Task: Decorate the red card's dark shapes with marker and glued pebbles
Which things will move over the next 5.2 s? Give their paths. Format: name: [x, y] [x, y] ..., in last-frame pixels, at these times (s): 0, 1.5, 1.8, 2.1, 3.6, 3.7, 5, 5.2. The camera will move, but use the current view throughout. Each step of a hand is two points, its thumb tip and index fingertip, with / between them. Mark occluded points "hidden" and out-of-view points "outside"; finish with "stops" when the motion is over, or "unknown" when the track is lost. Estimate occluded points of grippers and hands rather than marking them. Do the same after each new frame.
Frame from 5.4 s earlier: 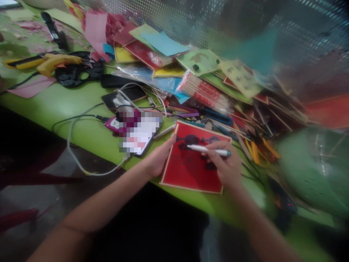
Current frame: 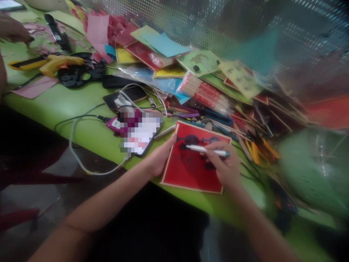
red card with dark shapes: [196, 157] [197, 157] [196, 157] [197, 157] [197, 156] [199, 155] [218, 139] [217, 141]
white marker pen: [208, 151] [206, 150] [206, 152] [237, 148] [276, 151] [283, 154] [265, 140] [261, 140]
left hand: [177, 134]/[191, 139] [178, 134]/[192, 140] [177, 134]/[190, 138] [175, 132]/[194, 140] [177, 133]/[189, 138] [181, 131]/[194, 137] [199, 117]/[209, 121] [196, 121]/[206, 123]
right hand: [207, 151]/[206, 149] [204, 150]/[203, 148] [205, 152]/[204, 151] [241, 147]/[239, 148] [301, 151]/[275, 149] [313, 155]/[283, 151] [280, 139]/[268, 140] [272, 139]/[262, 141]

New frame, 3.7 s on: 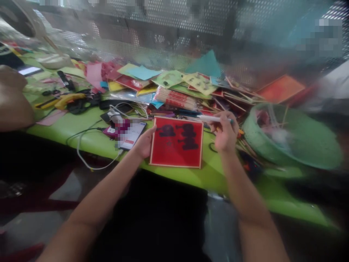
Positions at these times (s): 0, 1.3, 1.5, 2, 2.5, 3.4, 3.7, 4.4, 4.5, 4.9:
red card with dark shapes: [177, 143] [190, 128] [189, 130] [191, 129] [195, 132] stops
white marker pen: [215, 119] [215, 118] [216, 120] [218, 120] [208, 132] [195, 138] [194, 139] [194, 136] stops
left hand: [158, 126]/[170, 129] [173, 115]/[181, 117] [171, 119]/[179, 119] [173, 118]/[181, 118] [179, 118]/[190, 122] [180, 113]/[193, 119] [180, 112]/[193, 119] stops
right hand: [224, 113]/[217, 118] [223, 114]/[218, 117] [222, 117]/[217, 120] [222, 118]/[218, 121] [206, 131]/[210, 133] [193, 138]/[194, 137] [193, 138]/[193, 138] [193, 137]/[193, 136] stops

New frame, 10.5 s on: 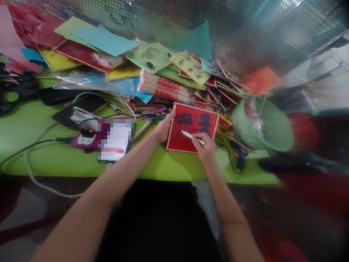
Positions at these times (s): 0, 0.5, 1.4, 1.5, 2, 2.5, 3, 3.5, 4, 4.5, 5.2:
white marker pen: [193, 138] [194, 139] [198, 139] [197, 139] [196, 139] [198, 139] [201, 139] [201, 138] [202, 137] stops
right hand: [193, 138]/[191, 137] [194, 139]/[192, 139] [198, 139]/[196, 139] [197, 139]/[195, 139] [196, 139]/[194, 140] [198, 138]/[196, 139] [201, 138]/[200, 139] [201, 137]/[200, 139] [202, 136]/[200, 137] [201, 135]/[200, 135] [200, 136]/[198, 135]

